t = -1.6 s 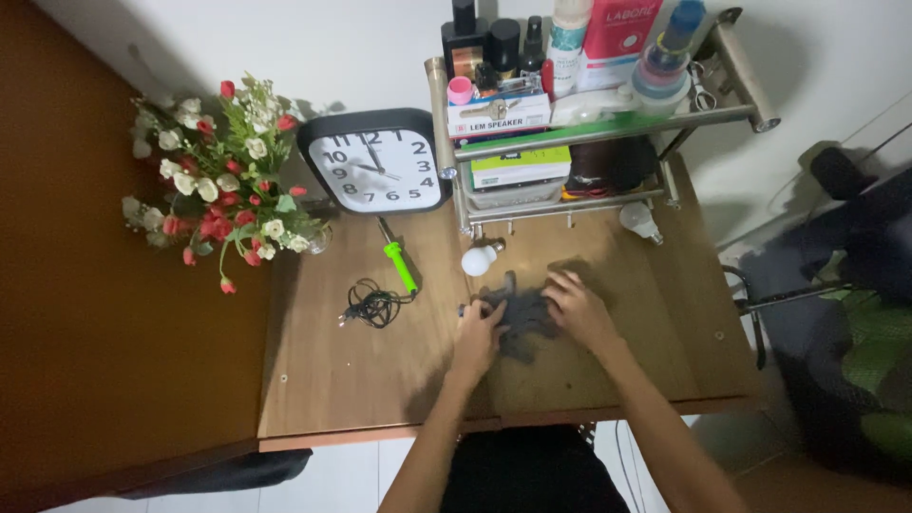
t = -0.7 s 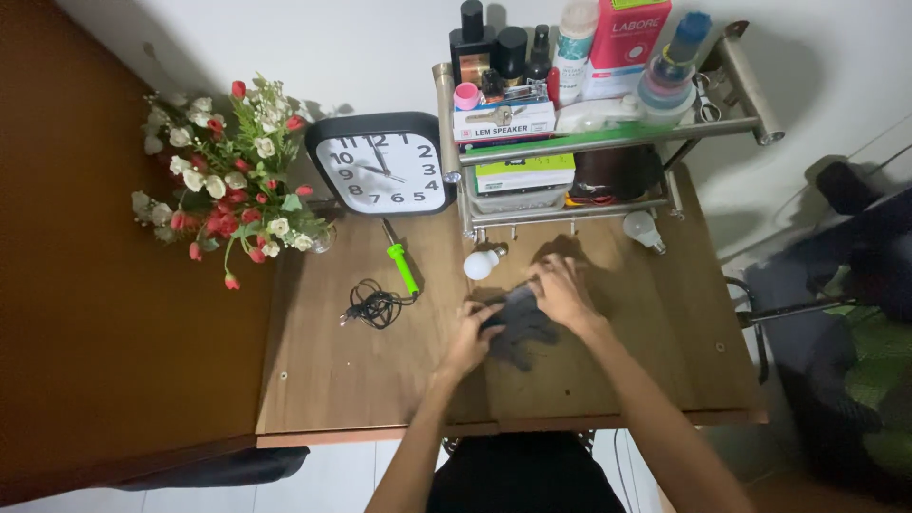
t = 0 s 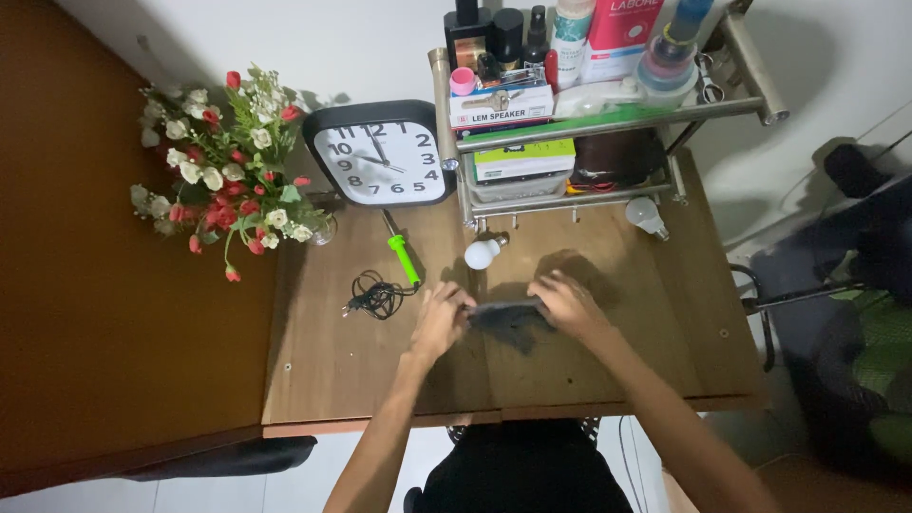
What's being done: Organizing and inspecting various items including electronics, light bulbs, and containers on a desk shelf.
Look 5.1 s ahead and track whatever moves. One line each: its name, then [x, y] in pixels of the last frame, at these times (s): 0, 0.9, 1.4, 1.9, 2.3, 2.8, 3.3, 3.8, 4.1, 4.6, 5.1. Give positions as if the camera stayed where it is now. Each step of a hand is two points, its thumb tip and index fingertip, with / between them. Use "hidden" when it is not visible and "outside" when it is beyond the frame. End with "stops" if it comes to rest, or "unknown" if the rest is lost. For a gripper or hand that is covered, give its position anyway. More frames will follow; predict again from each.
dark grey gloves: [506, 319] [502, 331] [500, 332] [516, 296] [509, 313] [510, 305] [504, 298] [514, 292] [529, 275] [524, 247] [511, 213]
left hand: [458, 319]/[470, 308] [476, 334]/[477, 321] [474, 333]/[477, 319] [513, 347]/[520, 326] [512, 373]/[517, 344] [504, 317]/[495, 296] [502, 311]/[478, 305] [507, 300]/[507, 292] [520, 282]/[521, 274] [512, 255]/[522, 239] [483, 235]/[484, 219]
right hand: [539, 306]/[535, 295] [506, 344]/[513, 313] [520, 335]/[528, 315] [531, 295]/[530, 287] [535, 336]/[519, 314] [517, 320]/[526, 301] [514, 315]/[523, 304] [521, 304]/[528, 302] [529, 292]/[550, 258] [528, 261]/[521, 237] [520, 225]/[523, 215]

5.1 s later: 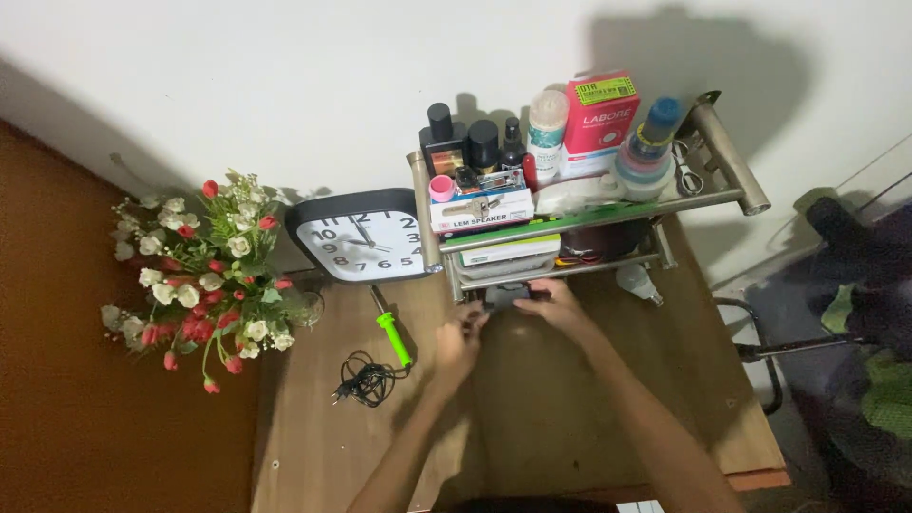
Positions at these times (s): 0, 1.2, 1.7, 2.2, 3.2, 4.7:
dark grey gloves: [506, 296] [489, 302] [489, 299] stops
left hand: [479, 323]/[479, 306] [481, 332]/[472, 318] [472, 304]/[471, 300] [477, 306]/[473, 305] [470, 303]/[455, 302] [471, 304]/[451, 299]
right hand: [516, 308]/[517, 295] [502, 312]/[502, 293] [492, 305]/[497, 292] [499, 300]/[508, 291] [509, 302]/[513, 287] [500, 293]/[514, 293]

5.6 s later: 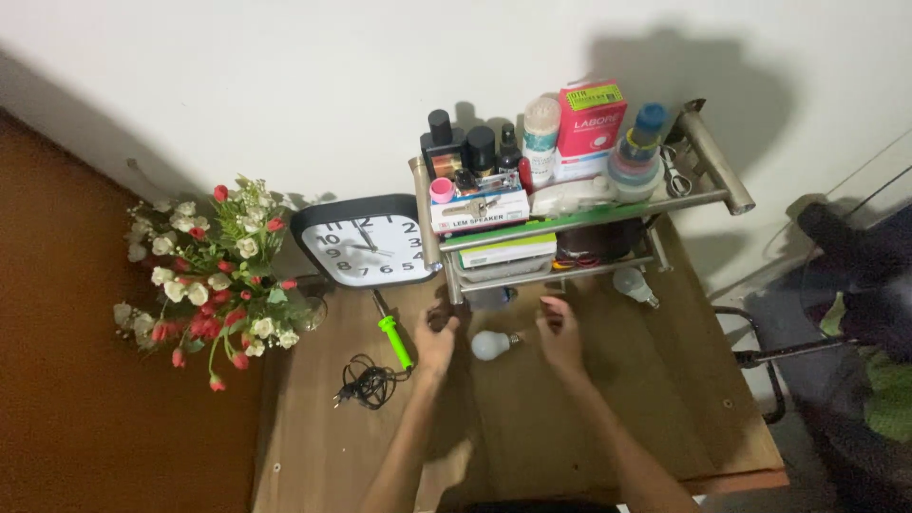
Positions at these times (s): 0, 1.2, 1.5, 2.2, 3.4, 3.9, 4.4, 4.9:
white light bulb: [492, 345] [524, 351] [566, 351] [716, 120] [685, 121] [687, 122] [672, 125] [672, 125]
left hand: [454, 319]/[442, 303] [540, 379]/[517, 345] [574, 380]/[561, 343] [727, 160]/[748, 75] [696, 140]/[714, 93] [695, 137]/[718, 79] [731, 249]/[745, 207] [604, 305]/[601, 302]
right hand: [538, 314]/[544, 300] [531, 386]/[537, 355] [571, 372]/[578, 338] [739, 127]/[779, 86] [708, 114]/[725, 86] [710, 113]/[726, 87] [757, 221]/[784, 197] [638, 312]/[641, 306]

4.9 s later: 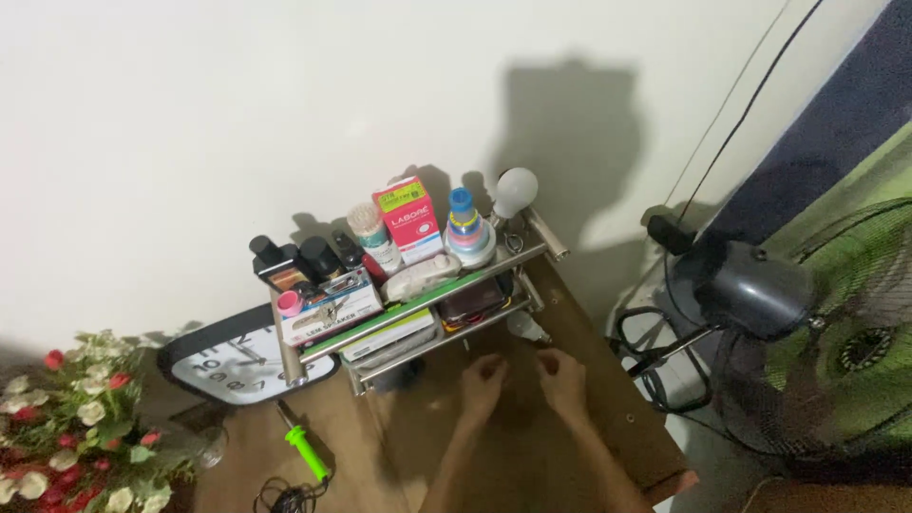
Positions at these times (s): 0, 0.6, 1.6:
white light bulb: [526, 328] [520, 321] [487, 397]
left hand: [506, 362]/[505, 357] [517, 329]/[503, 324] [498, 414]/[494, 403]
right hand: [538, 360]/[540, 353] [535, 339]/[547, 317] [495, 436]/[496, 406]

